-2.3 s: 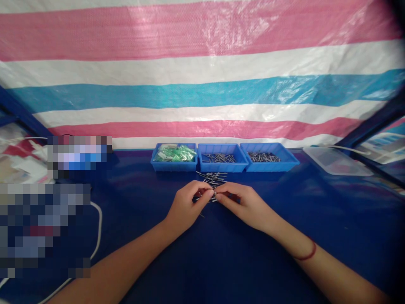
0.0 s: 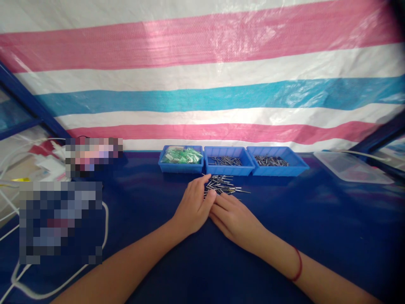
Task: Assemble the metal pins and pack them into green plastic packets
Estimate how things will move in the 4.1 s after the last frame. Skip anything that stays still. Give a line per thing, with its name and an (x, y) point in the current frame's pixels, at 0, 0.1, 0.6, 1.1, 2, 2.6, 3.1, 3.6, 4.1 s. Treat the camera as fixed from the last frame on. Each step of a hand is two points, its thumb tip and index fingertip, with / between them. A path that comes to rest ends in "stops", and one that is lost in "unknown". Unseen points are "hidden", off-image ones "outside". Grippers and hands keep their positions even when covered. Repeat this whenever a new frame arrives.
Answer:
metal pin: hidden hidden (220, 192) (222, 192) (263, 158) hidden hidden hidden hidden
left hand: (211, 191)/(212, 177) (211, 190)/(213, 181) (218, 196)/(220, 199) (220, 199)/(221, 196) (212, 193)/(213, 194) (210, 210)/(210, 211) (213, 204)/(211, 204) (211, 205)/(213, 205) (218, 197)/(219, 202)
right hand: (210, 212)/(208, 214) (215, 207)/(211, 209) (224, 196)/(222, 192) (227, 194)/(222, 193) (273, 157)/(264, 162) (232, 184)/(229, 192) (227, 191)/(226, 199) (226, 192)/(224, 200) (223, 198)/(220, 197)

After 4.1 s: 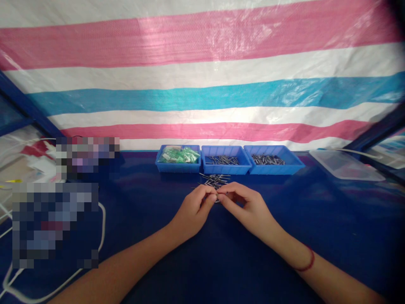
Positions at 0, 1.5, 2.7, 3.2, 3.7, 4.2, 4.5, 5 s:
metal pin: hidden hidden hidden (184, 201) (202, 195) (218, 194) (219, 197) (218, 197)
left hand: (215, 197)/(216, 202) (221, 202)/(221, 203) (200, 211)/(200, 203) (189, 212)/(192, 203) (199, 196)/(203, 199) (216, 199)/(215, 197) (221, 203)/(221, 202) (221, 203)/(220, 200)
right hand: (220, 198)/(217, 197) (223, 198)/(218, 197) (268, 158)/(264, 158) (252, 166)/(247, 169) (226, 188)/(226, 192) (222, 194)/(220, 195) (221, 197)/(222, 199) (222, 199)/(221, 202)

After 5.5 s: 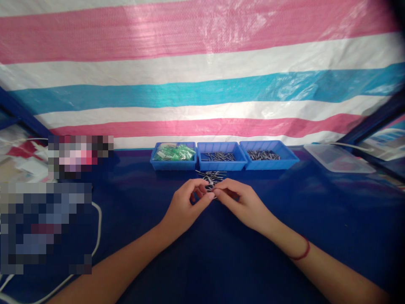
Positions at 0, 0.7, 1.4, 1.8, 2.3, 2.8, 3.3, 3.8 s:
metal pin: (212, 189) (244, 161) hidden hidden hidden hidden hidden hidden
left hand: (209, 195)/(207, 187) (206, 200)/(211, 196) (208, 197)/(208, 196) (213, 198)/(212, 198) (209, 195)/(210, 193) (214, 200)/(215, 199) (217, 201)/(216, 201) (209, 196)/(208, 194)
right hand: (216, 192)/(213, 196) (248, 160)/(242, 165) (222, 189)/(217, 190) (214, 202)/(211, 203) (217, 193)/(215, 194) (216, 196)/(216, 197) (217, 198)/(218, 200) (218, 195)/(213, 198)

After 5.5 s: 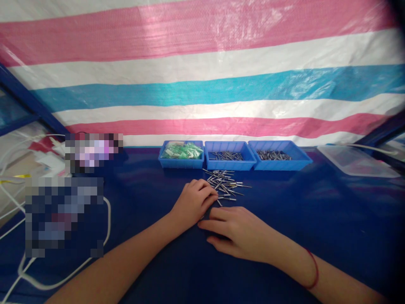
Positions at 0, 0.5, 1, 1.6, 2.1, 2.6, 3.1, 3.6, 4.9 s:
metal pin: hidden hidden hidden (217, 190) (221, 193) (220, 191) (240, 160) hidden hidden
left hand: (217, 198)/(217, 199) (206, 180)/(208, 183) (204, 179)/(210, 181) (219, 193)/(217, 184) (223, 198)/(224, 206) (219, 194)/(219, 192) (217, 193)/(219, 185) (223, 228)/(223, 216) (221, 197)/(222, 196)
right hand: (212, 239)/(206, 234) (203, 239)/(192, 222) (214, 214)/(206, 210) (224, 195)/(219, 195) (225, 195)/(221, 194) (227, 193)/(224, 194) (246, 167)/(241, 172) (262, 159)/(255, 161) (228, 192)/(224, 192)

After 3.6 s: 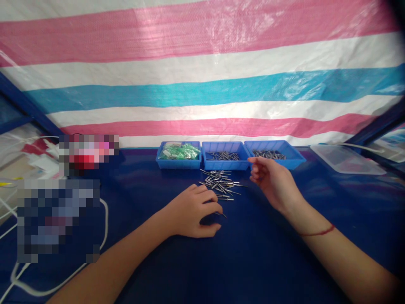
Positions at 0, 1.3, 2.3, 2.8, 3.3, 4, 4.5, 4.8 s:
metal pin: hidden (220, 190) (221, 189) (215, 190) (222, 174) hidden hidden hidden
left hand: (221, 227)/(220, 216) (218, 197)/(219, 196) (219, 197)/(220, 200) (216, 195)/(217, 195) (217, 200)/(219, 195) (206, 202)/(214, 199) (216, 202)/(213, 202) (213, 196)/(211, 199)
right hand: (257, 158)/(250, 161) (224, 192)/(221, 192) (223, 188)/(223, 192) (224, 191)/(220, 191) (228, 181)/(226, 187) (253, 161)/(250, 165) (226, 186)/(228, 196) (223, 195)/(221, 201)

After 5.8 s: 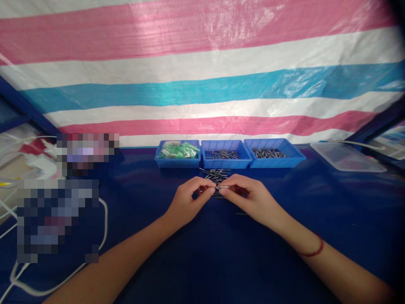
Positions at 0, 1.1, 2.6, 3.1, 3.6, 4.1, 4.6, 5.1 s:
metal pin: hidden hidden (214, 190) (217, 191) (218, 187) (216, 189) (263, 152) hidden
left hand: (213, 190)/(215, 189) (232, 239)/(242, 221) (217, 195)/(216, 187) (215, 193)/(214, 191) (213, 190)/(214, 190) (216, 195)/(215, 190) (211, 199)/(211, 198) (214, 191)/(216, 192)
right hand: (221, 191)/(219, 192) (260, 151)/(255, 158) (224, 189)/(223, 194) (220, 196)/(218, 201) (222, 192)/(221, 193) (225, 189)/(225, 193) (266, 154)/(265, 147) (222, 195)/(217, 192)

